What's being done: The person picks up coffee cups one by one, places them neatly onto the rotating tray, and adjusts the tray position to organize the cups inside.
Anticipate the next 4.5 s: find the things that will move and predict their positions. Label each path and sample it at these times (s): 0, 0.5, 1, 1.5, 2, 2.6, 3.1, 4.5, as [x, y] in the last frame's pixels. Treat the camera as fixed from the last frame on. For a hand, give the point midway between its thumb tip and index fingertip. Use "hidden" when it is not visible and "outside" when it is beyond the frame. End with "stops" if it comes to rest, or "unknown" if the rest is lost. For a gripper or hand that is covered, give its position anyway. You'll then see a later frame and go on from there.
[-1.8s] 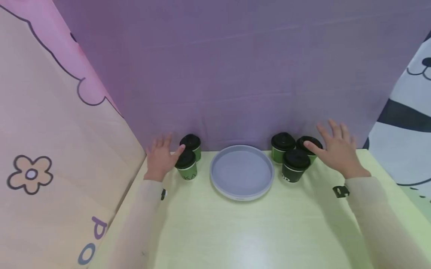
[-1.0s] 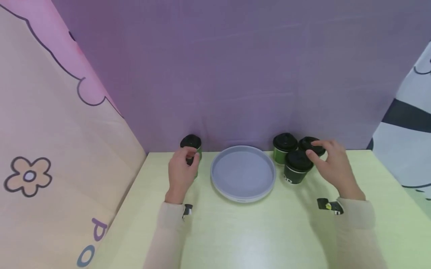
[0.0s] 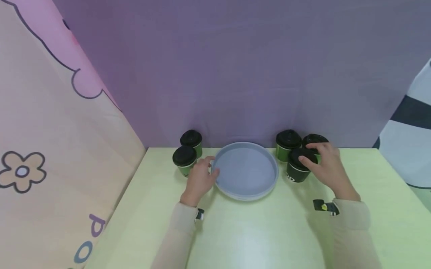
black lidded coffee cup: [300, 165] [299, 165] [299, 165] [299, 165] [299, 165] [299, 159] [293, 155] [239, 164]
left hand: [218, 163] [215, 168] [216, 168] [217, 170] stops
right hand: [305, 152] [298, 154] [298, 155] [298, 157] [297, 157] [299, 152] [294, 150] [239, 161]

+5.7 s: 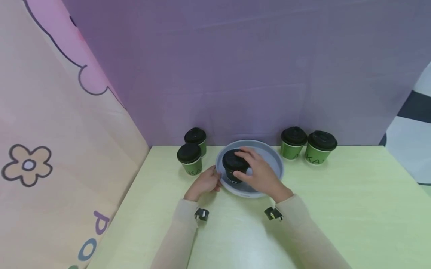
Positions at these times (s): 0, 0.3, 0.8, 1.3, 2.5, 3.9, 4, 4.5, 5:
right hand: [235, 163] [236, 162] [236, 160] [244, 154] [323, 140] [320, 149] [320, 150] [323, 148] [328, 142]

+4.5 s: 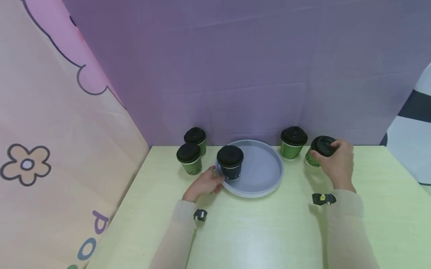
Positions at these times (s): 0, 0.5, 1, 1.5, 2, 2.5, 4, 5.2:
green coffee cup with black lid: [321, 151] [323, 151] [325, 151] [325, 150] [319, 147] [309, 146] [277, 152] [256, 161]
right hand: [323, 147] [328, 142] [330, 141] [330, 139] [322, 137] [311, 137] [278, 144] [255, 155]

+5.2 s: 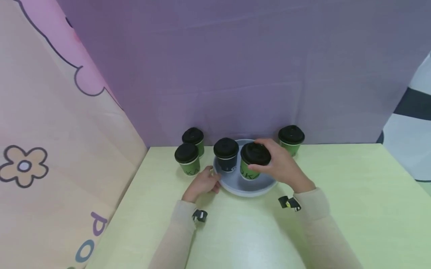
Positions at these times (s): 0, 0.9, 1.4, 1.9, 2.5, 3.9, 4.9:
black lidded coffee cup: [226, 155] [226, 153] [226, 153] [226, 153] [226, 153] [227, 149] [231, 145]
green coffee cup with black lid: [253, 160] [247, 168] [245, 169] [243, 169] [243, 169] [239, 168] [234, 166]
right hand: [253, 154] [244, 163] [241, 165] [240, 165] [239, 165] [278, 144] [292, 144]

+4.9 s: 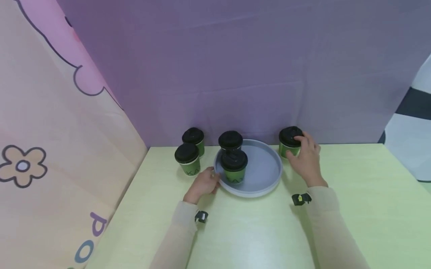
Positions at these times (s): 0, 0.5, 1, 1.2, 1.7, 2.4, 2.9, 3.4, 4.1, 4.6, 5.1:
black lidded coffee cup: [231, 145] [231, 145] [231, 144] [231, 144] [232, 144] [233, 144] [235, 143] [235, 143] [238, 142] [240, 142] [242, 142]
green coffee cup with black lid: [234, 166] [233, 166] [233, 165] [233, 165] [233, 165] [232, 165] [230, 163] [230, 163] [229, 160] stops
green coffee cup with black lid: [290, 142] [291, 143] [287, 143] [286, 142] [285, 145] [286, 145] [291, 141] [289, 142] [283, 141] [276, 146] [272, 146]
right hand: [293, 144] [294, 143] [293, 140] [292, 141] [289, 150] [291, 144] [294, 138] [292, 138] [286, 137] [279, 140] [275, 141]

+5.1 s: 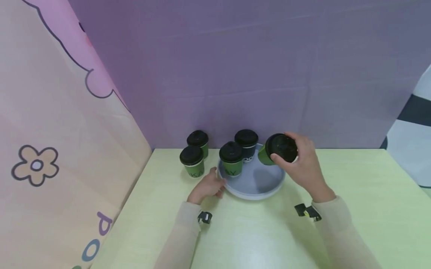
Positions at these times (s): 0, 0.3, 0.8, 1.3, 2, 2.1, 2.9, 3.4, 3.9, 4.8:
black lidded coffee cup: [246, 145] [249, 145] [250, 144] [249, 144] [254, 143] [254, 143] [256, 144] [257, 145] [260, 145] [260, 146]
green coffee cup with black lid: [232, 159] [232, 157] [232, 157] [232, 157] [233, 153] [233, 152] [233, 151] [234, 150] [236, 147] [237, 147]
green coffee cup with black lid: [277, 149] [272, 151] [266, 152] [264, 152] [257, 156] [255, 156] [246, 162] [240, 166] [233, 166] [230, 166]
left hand: [221, 173] [220, 171] [224, 174] [228, 180] [222, 172] [221, 171] [227, 177] stops
right hand: [280, 145] [275, 146] [267, 146] [265, 146] [258, 149] [257, 150] [246, 155] [238, 161] [232, 159] [230, 158]

